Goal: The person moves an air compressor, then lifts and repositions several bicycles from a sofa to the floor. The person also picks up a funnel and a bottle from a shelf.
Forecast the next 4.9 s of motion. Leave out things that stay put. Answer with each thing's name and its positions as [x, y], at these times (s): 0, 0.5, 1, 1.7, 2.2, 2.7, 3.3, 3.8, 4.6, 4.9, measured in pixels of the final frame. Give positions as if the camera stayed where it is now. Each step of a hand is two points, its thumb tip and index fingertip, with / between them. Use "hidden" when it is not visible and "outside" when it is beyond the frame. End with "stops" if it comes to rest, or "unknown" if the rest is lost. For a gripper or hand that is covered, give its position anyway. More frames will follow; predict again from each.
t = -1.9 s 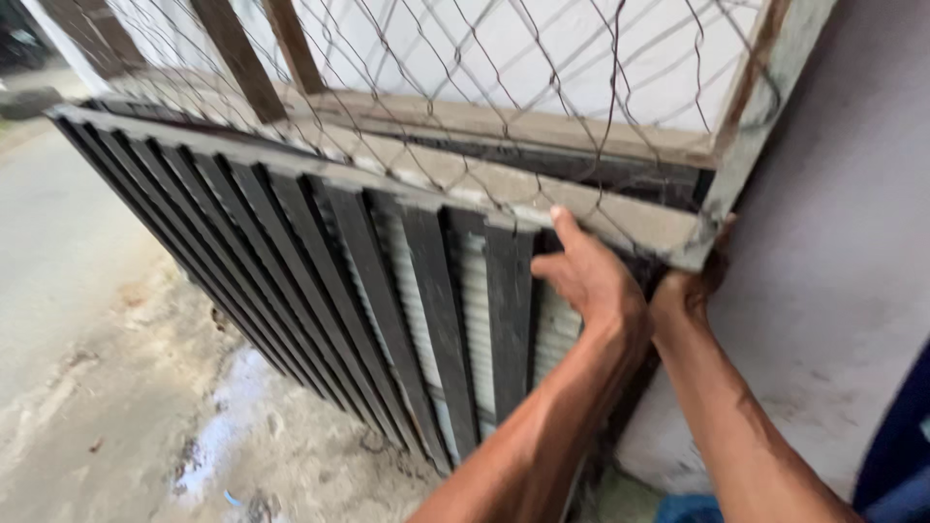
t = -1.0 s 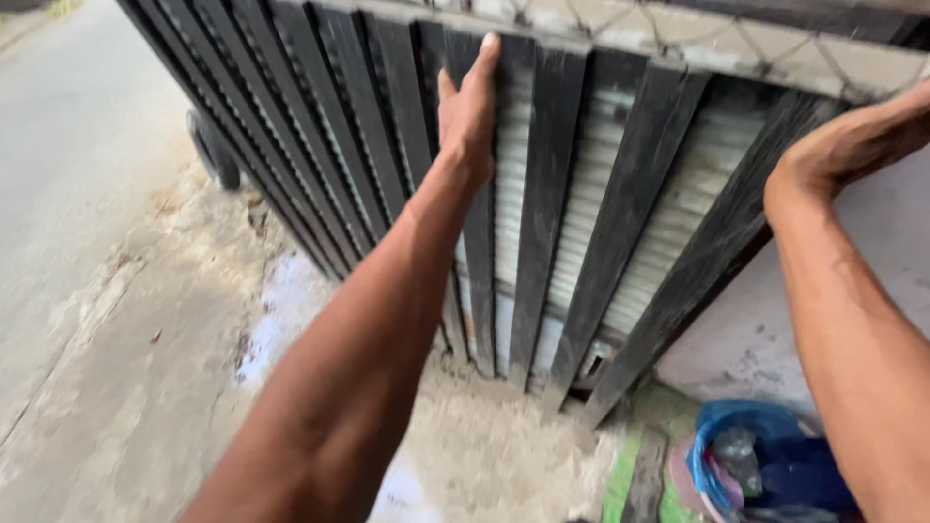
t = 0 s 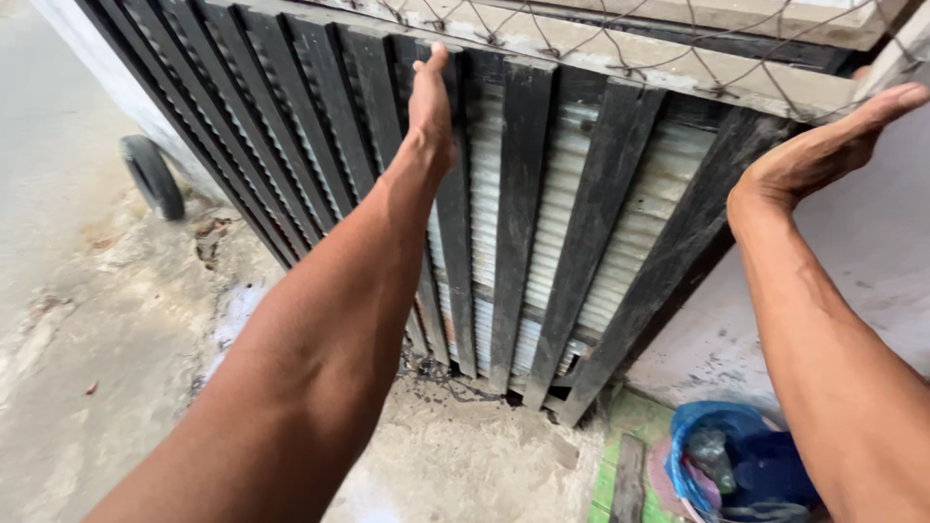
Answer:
black slatted gate with wire mesh: [429, 145] [443, 139] [426, 159] [561, 324] stops
left hand: [438, 45]/[415, 61] [436, 34]/[423, 51] [497, 71]/[435, 81] outside outside outside outside outside outside outside
right hand: [892, 107]/[924, 84] [895, 60]/[897, 61] [844, 108]/[826, 116] outside outside outside outside outside outside outside

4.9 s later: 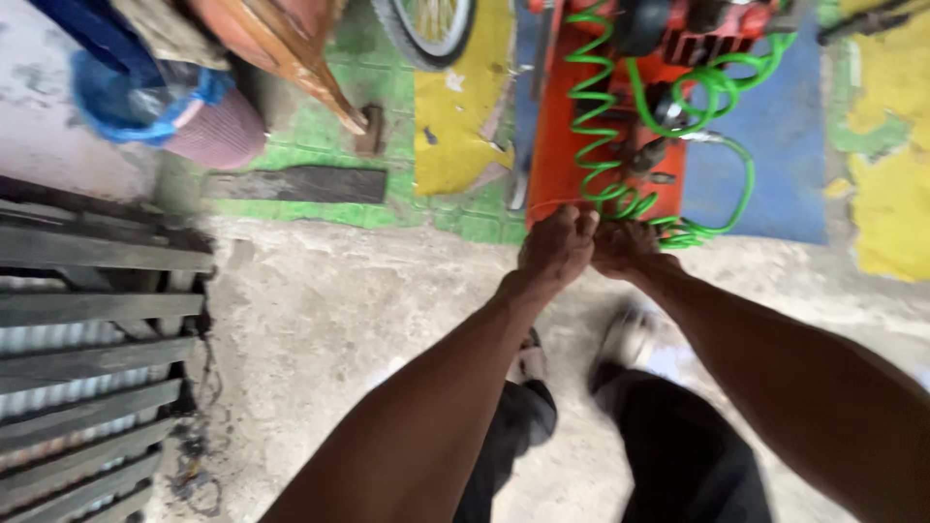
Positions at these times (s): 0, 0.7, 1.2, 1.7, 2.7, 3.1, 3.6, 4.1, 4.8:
orange air compressor with green coiled hose: [639, 51] [641, 74] [607, 175] [592, 267] [573, 283] [546, 310] [521, 300] [520, 302] [489, 340]
left hand: [593, 214]/[575, 223] [596, 344]/[609, 321] [553, 461]/[576, 437] outside/[581, 497] outside/[539, 516] outside outside [455, 522]/[468, 494] outside
right hand: [590, 238]/[602, 247] [555, 324]/[560, 302] [534, 457]/[536, 424] outside/[529, 484] outside outside outside outside/[433, 496] outside

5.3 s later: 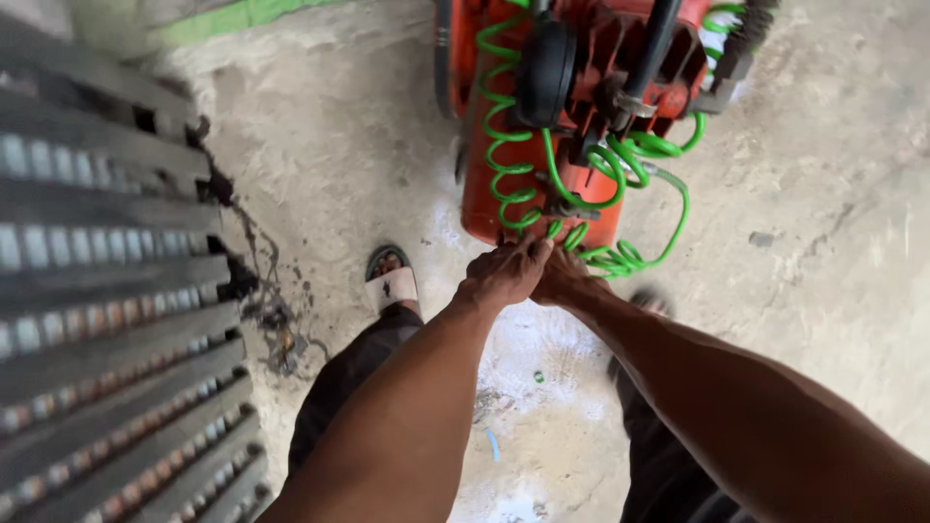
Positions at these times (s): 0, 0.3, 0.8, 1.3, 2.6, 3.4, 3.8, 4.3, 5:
orange air compressor with green coiled hose: [581, 65] [577, 85] [466, 181] [455, 208] [424, 264] [423, 339] [443, 403] [475, 467] outside
left hand: [539, 256]/[532, 245] [505, 259]/[515, 234] [467, 236]/[466, 217] [454, 313]/[459, 287] [417, 350]/[417, 328] [387, 522]/[384, 490] outside outside outside
right hand: [523, 281]/[526, 259] [487, 283]/[485, 240] [441, 256]/[453, 220] [432, 323]/[441, 289] [398, 373]/[406, 345] outside/[382, 474] outside outside outside

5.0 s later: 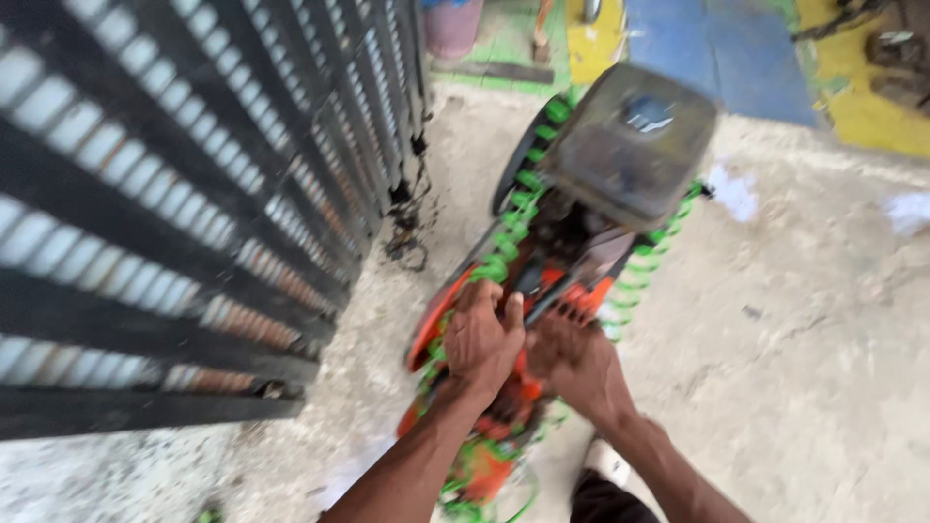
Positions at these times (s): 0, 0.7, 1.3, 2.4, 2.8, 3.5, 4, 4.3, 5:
orange air compressor with green coiled hose: [559, 269] [627, 162] [656, 57] [525, 157] [520, 134] [534, 116] outside outside hidden
left hand: [515, 298]/[497, 299] [590, 147]/[577, 135] [627, 42]/[608, 45] [576, 34]/[552, 27] [544, 29]/[528, 20] [568, 36]/[548, 28] outside outside outside
right hand: [537, 347]/[548, 356] [600, 147]/[599, 130] [651, 60]/[641, 64] [551, 177]/[560, 177] [541, 172]/[555, 172] [533, 124]/[528, 132] outside outside outside

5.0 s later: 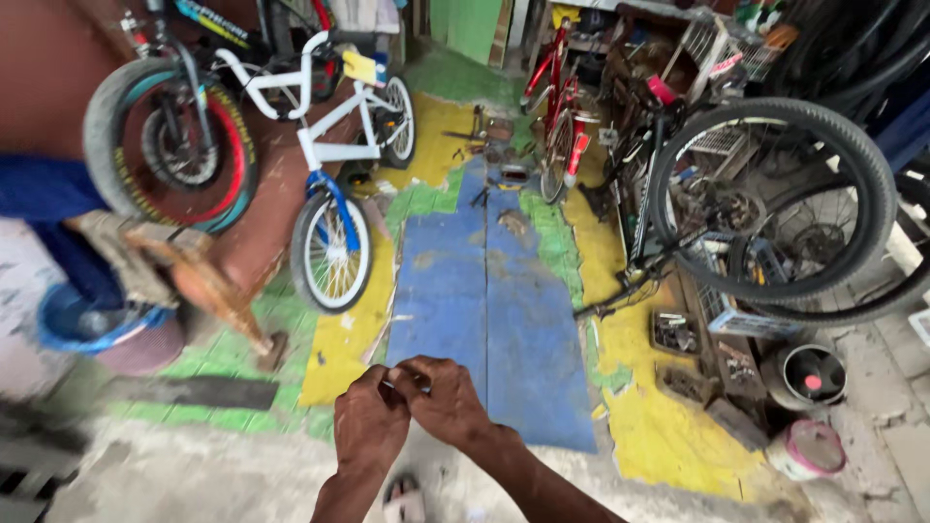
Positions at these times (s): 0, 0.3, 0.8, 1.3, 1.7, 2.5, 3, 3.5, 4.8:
left hand: [398, 385]/[394, 388] [431, 264]/[428, 270] [425, 143]/[415, 150] [419, 65]/[399, 73] [374, 33]/[344, 39] [323, 28]/[299, 29] [318, 22]/[317, 38] [328, 32]/[321, 45] [344, 46]/[334, 42]
right hand: [394, 374]/[394, 371] [433, 257]/[439, 267] [478, 148]/[477, 147] [465, 81]/[463, 84] [431, 54]/[430, 58] [347, 35]/[340, 39] [348, 53]/[329, 53] [357, 51]/[340, 55] [366, 66]/[362, 71]

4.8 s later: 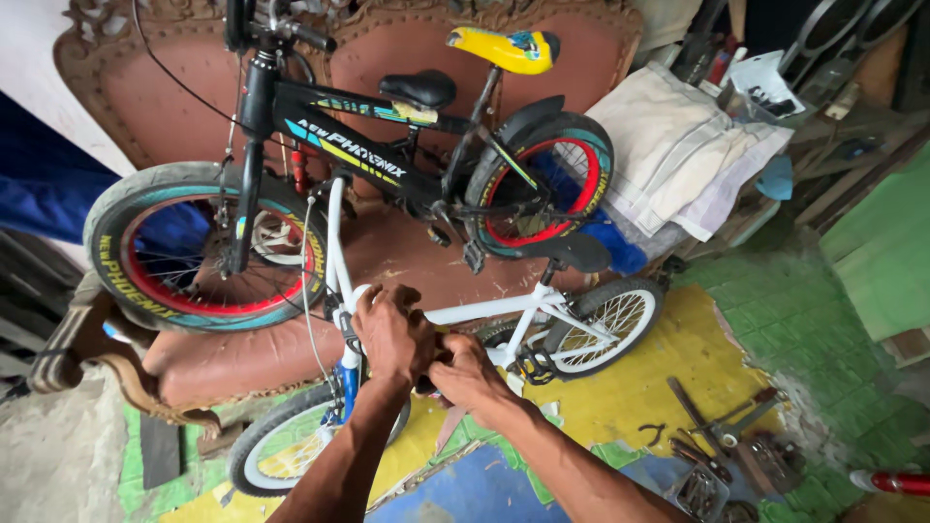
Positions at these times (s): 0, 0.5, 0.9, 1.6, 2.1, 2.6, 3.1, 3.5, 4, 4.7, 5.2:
small white bicycle with blue fork: [458, 334] [467, 337] [463, 342] [468, 338] [479, 334] [463, 339] [468, 328] [472, 326] [478, 329] [485, 365] [468, 379]
left hand: [422, 317]/[417, 298] [427, 310]/[422, 297] [426, 319]/[416, 302] [441, 334]/[427, 322] [447, 330]/[432, 325] [462, 329]/[450, 321] [478, 336]/[463, 316] [470, 327]/[430, 335] [473, 328]/[436, 337] [476, 434]/[432, 441] [457, 466]/[403, 455]
right hand: [431, 366]/[428, 361] [440, 362]/[420, 340] [450, 368]/[427, 353] [465, 383]/[447, 375] [520, 326]/[513, 324] [540, 263]/[535, 229] [539, 252]/[530, 231] [539, 249]/[527, 232] [540, 248]/[529, 235] [549, 278]/[538, 258] [546, 292]/[530, 276]

